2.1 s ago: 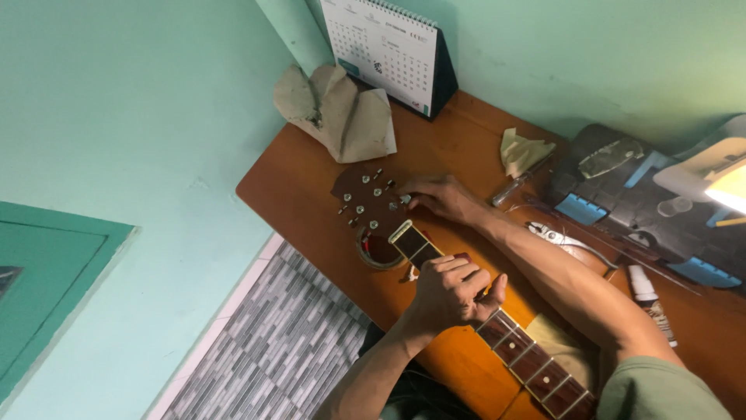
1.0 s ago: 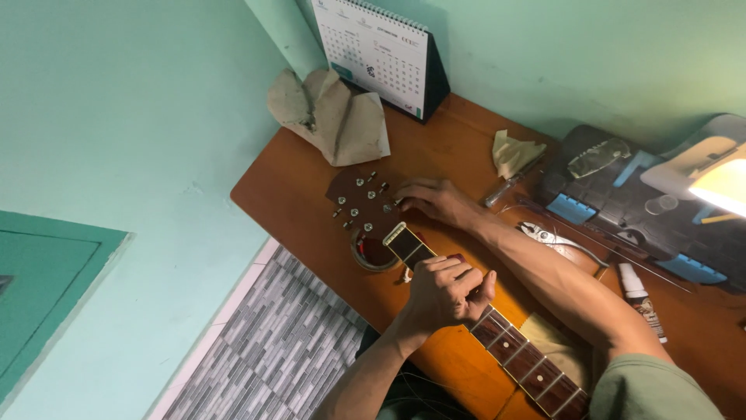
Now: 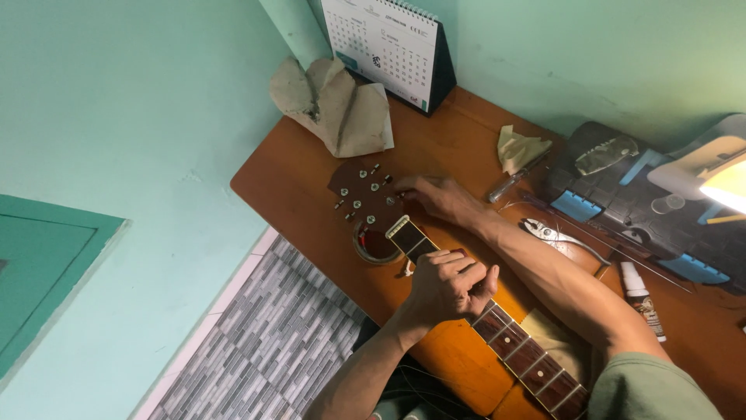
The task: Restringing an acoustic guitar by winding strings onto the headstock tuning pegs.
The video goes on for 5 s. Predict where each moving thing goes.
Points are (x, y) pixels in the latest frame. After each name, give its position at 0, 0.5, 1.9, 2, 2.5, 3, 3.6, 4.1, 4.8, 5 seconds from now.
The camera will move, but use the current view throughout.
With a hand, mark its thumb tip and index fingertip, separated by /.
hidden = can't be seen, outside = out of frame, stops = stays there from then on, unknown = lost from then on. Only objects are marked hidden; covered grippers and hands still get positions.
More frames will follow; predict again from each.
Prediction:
left hand: (495, 278)/(470, 290) (496, 274)/(471, 290) (495, 271)/(469, 290) (495, 271)/(469, 291) (492, 279)/(471, 292) (478, 264)/(444, 256) (461, 233)/(450, 250) (448, 229)/(443, 251) stops
right hand: (409, 197)/(396, 191) (410, 195)/(412, 201) (407, 192)/(409, 191) (408, 200)/(399, 188) (410, 195)/(424, 203) (406, 201)/(397, 190) (411, 192)/(401, 180) (415, 198)/(405, 191) (407, 193)/(400, 183) (404, 188)/(400, 173)

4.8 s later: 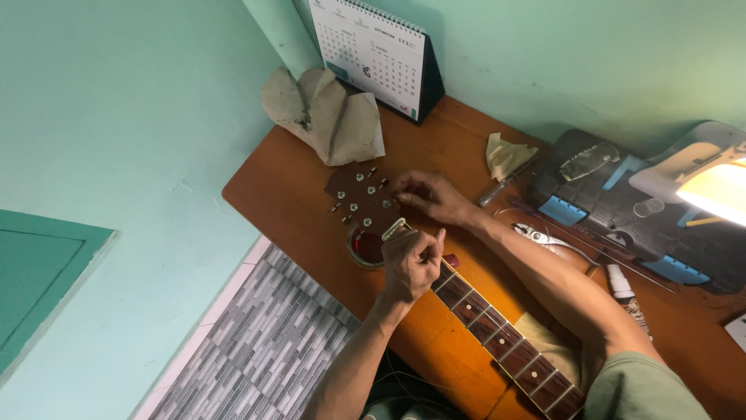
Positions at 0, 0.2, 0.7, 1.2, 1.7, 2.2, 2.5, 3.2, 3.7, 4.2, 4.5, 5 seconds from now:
right hand: (398, 200)/(391, 190) (395, 195)/(390, 181) (400, 197)/(397, 200) (397, 209)/(388, 196) (401, 195)/(405, 206) (403, 194)/(405, 206) (402, 197)/(406, 207) (410, 196)/(416, 211) (407, 197)/(410, 209) (406, 199)/(390, 194) stops

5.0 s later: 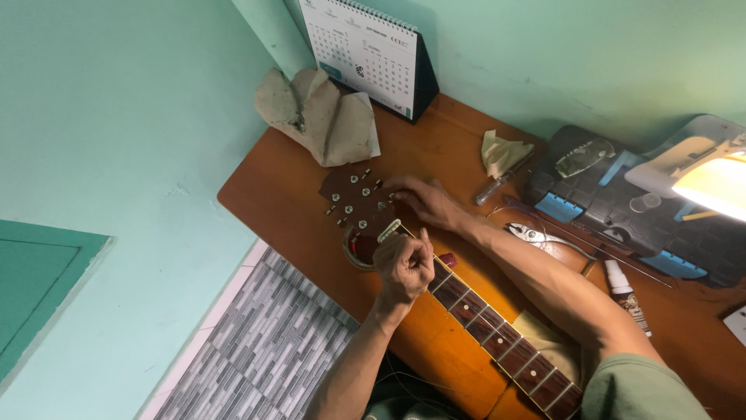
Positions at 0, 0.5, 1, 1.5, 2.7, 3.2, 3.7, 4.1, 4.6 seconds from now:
right hand: (394, 199)/(382, 191) (398, 198)/(403, 208) (409, 213)/(384, 194) (398, 206)/(384, 197) (403, 197)/(383, 183) (399, 203)/(385, 196) (402, 218)/(398, 207) (404, 203)/(385, 199) (395, 201)/(386, 194)

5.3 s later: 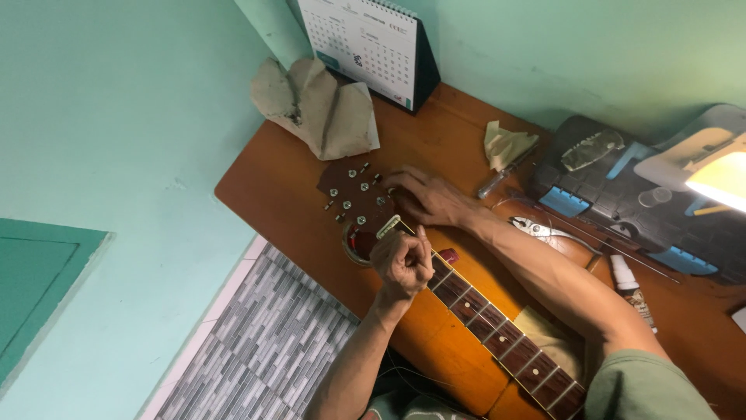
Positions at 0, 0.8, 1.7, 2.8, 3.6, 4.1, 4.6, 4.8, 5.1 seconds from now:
left hand: (418, 230)/(422, 260) (412, 231)/(417, 263) (411, 231)/(417, 261) (405, 237)/(409, 265) (404, 233)/(410, 265) stops
right hand: (395, 200)/(385, 187) (402, 211)/(389, 196) (396, 198)/(394, 195) (400, 196)/(390, 188) (396, 194)/(389, 179) (399, 198)/(400, 199) (396, 195)/(387, 190) (397, 186)/(392, 177) (403, 202)/(395, 195)

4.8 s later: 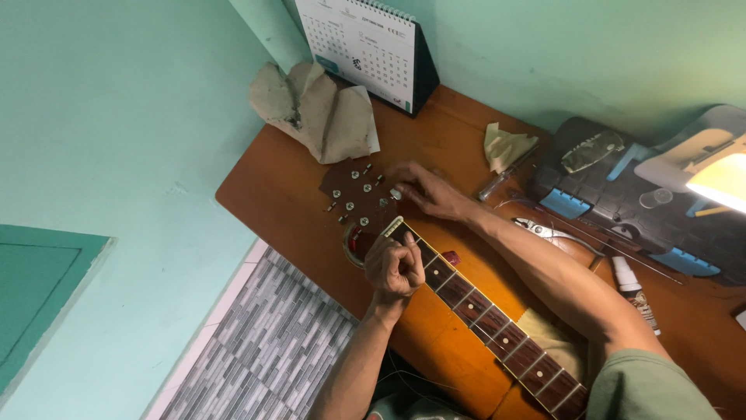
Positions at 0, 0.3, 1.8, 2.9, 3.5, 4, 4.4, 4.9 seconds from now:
left hand: (404, 237)/(410, 268) (405, 234)/(411, 266) (374, 218)/(373, 210) (375, 211)/(373, 209) (374, 214)/(374, 214) (375, 214)/(376, 206) (374, 214)/(360, 194) (371, 214)/(368, 208)
right hand: (396, 189)/(390, 180) (402, 205)/(394, 197) (393, 204)/(383, 193) (386, 202)/(377, 208) (393, 197)/(386, 186) (392, 197)/(386, 197) (390, 202)/(382, 194) (395, 192)/(386, 186)

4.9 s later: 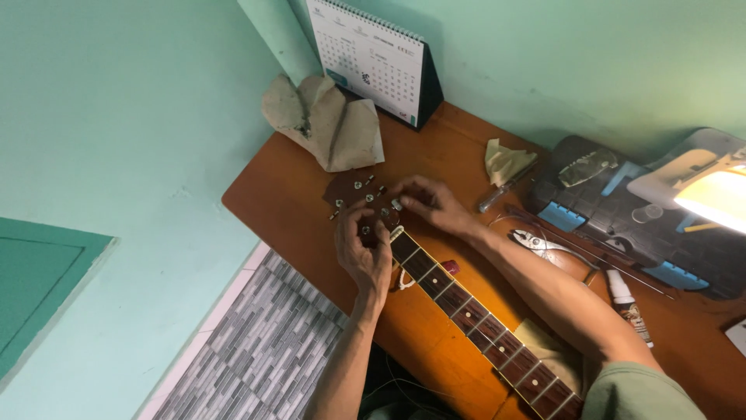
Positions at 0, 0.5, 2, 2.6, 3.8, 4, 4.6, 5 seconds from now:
right hand: (402, 201)/(393, 195) (394, 214)/(385, 200) (401, 207)/(393, 200) (402, 207)/(410, 214) (396, 217)/(387, 205) (400, 209)/(400, 209) (401, 210)/(396, 196) (403, 208)/(397, 193)

